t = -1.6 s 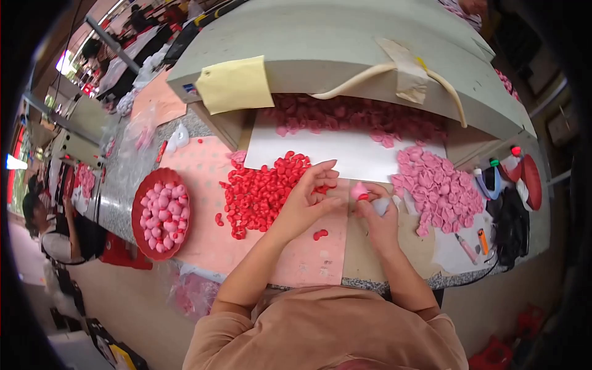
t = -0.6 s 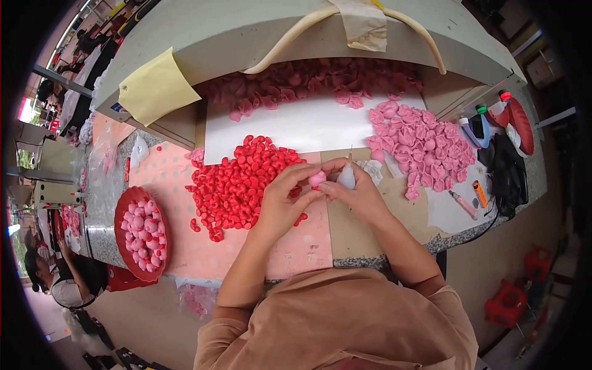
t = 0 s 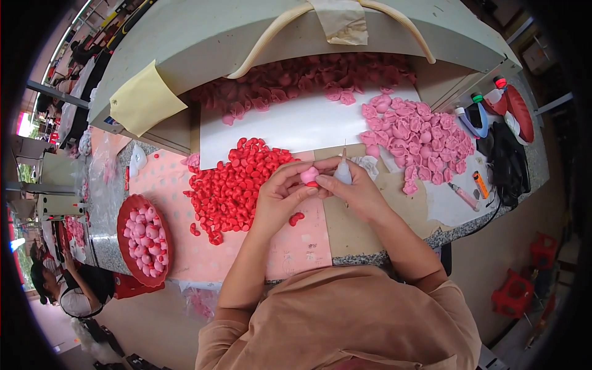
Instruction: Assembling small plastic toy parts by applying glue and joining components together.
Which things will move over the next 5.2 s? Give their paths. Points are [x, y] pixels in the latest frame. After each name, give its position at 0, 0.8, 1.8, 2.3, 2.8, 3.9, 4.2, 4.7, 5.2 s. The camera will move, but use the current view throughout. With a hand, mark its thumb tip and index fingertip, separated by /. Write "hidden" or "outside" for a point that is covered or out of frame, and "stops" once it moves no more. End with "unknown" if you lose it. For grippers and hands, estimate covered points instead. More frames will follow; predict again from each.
pink and red plastic toy figure: [310, 177] [312, 178] [315, 176] [322, 175] [320, 172] [321, 172] [322, 171] [321, 172] [300, 179]
translucent glue bottle: [342, 172] [340, 172] [342, 170] [354, 167] [352, 162] [355, 158] [353, 162] [357, 163] [345, 166]
left hand: [311, 190]/[308, 164] [303, 185]/[307, 167] [307, 182]/[311, 163] [317, 180]/[319, 171] [314, 175]/[324, 166] [314, 177]/[327, 165] [313, 176]/[323, 165] [320, 182]/[330, 164] [299, 191]/[299, 165]
right hand: [322, 177]/[317, 169] [320, 181]/[313, 169] [324, 177]/[318, 165] [331, 174]/[326, 162] [330, 166]/[324, 154] [334, 164]/[328, 152] [331, 165]/[326, 153] [333, 164]/[327, 153] [335, 178]/[340, 159]

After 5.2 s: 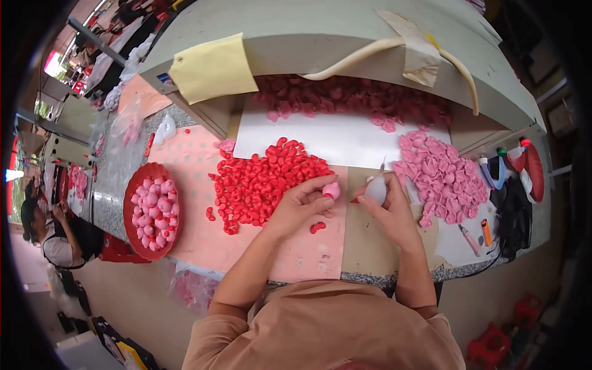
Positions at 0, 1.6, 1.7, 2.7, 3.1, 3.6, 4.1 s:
right hand: [365, 198]/[374, 181] [377, 190]/[385, 192] [376, 190]/[384, 192] [372, 194]/[382, 194] stops

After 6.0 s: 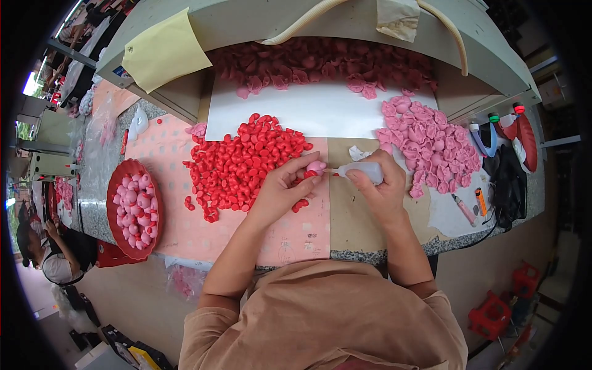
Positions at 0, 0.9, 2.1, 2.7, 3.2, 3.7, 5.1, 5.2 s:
pink and red plastic toy figure: hidden [314, 166] [320, 174] stops
translucent glue bottle: [363, 172] [372, 152] [353, 169] [352, 172] stops
right hand: [348, 172]/[362, 167] [363, 153]/[370, 147] [330, 175]/[325, 165] [329, 180]/[324, 171] stops

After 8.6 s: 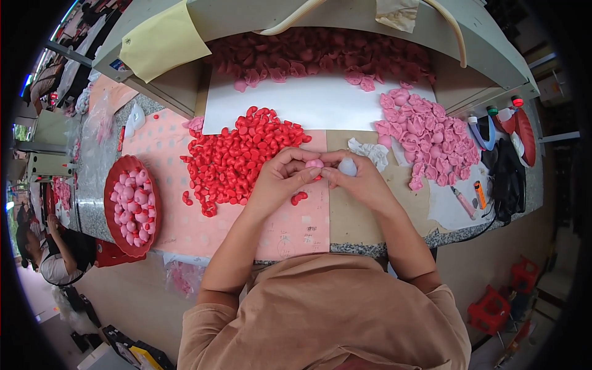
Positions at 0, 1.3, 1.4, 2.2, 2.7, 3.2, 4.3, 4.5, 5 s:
pink and red plastic toy figure: [314, 167] [300, 152] [301, 154] [304, 151] [308, 154] [311, 156] stops
translucent glue bottle: [348, 166] [356, 162] [356, 162] [356, 152] [375, 146] [367, 151] stops
left hand: [311, 169]/[316, 159] [282, 145]/[300, 136] [285, 148]/[301, 138] [308, 161]/[304, 134] [311, 166]/[309, 140] [312, 166]/[315, 142] unknown
right hand: [326, 169]/[320, 159] [332, 161]/[329, 149] [331, 160]/[326, 149] [339, 157]/[345, 137] [376, 142]/[374, 144] [362, 147]/[367, 149] [355, 151]/[364, 150] stops

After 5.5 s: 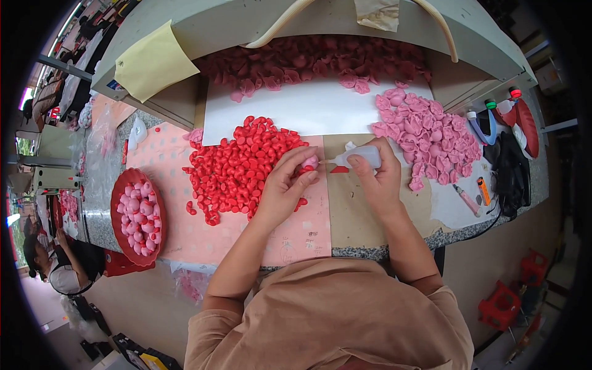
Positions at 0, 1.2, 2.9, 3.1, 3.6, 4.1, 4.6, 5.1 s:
translucent glue bottle: [361, 157] [384, 154] [349, 156] [341, 158] [359, 162] [367, 154] [351, 164] [350, 167]
crumpled white tissue: [351, 147] [358, 157] [323, 162] [318, 163] [337, 170] [346, 161] [355, 144] [355, 144]
left hand: [313, 173]/[314, 150] [311, 175]/[307, 148] [313, 176]/[307, 146] [317, 178]/[311, 150] [307, 173]/[302, 144] [307, 173]/[302, 144] [316, 181]/[315, 152] [310, 177]/[314, 159]
right hand: [351, 158]/[361, 156] [367, 153]/[374, 150] [324, 161]/[328, 149] [319, 164]/[325, 151] [337, 166]/[344, 158] [349, 156]/[351, 147] [329, 169]/[322, 155] [329, 173]/[322, 161]

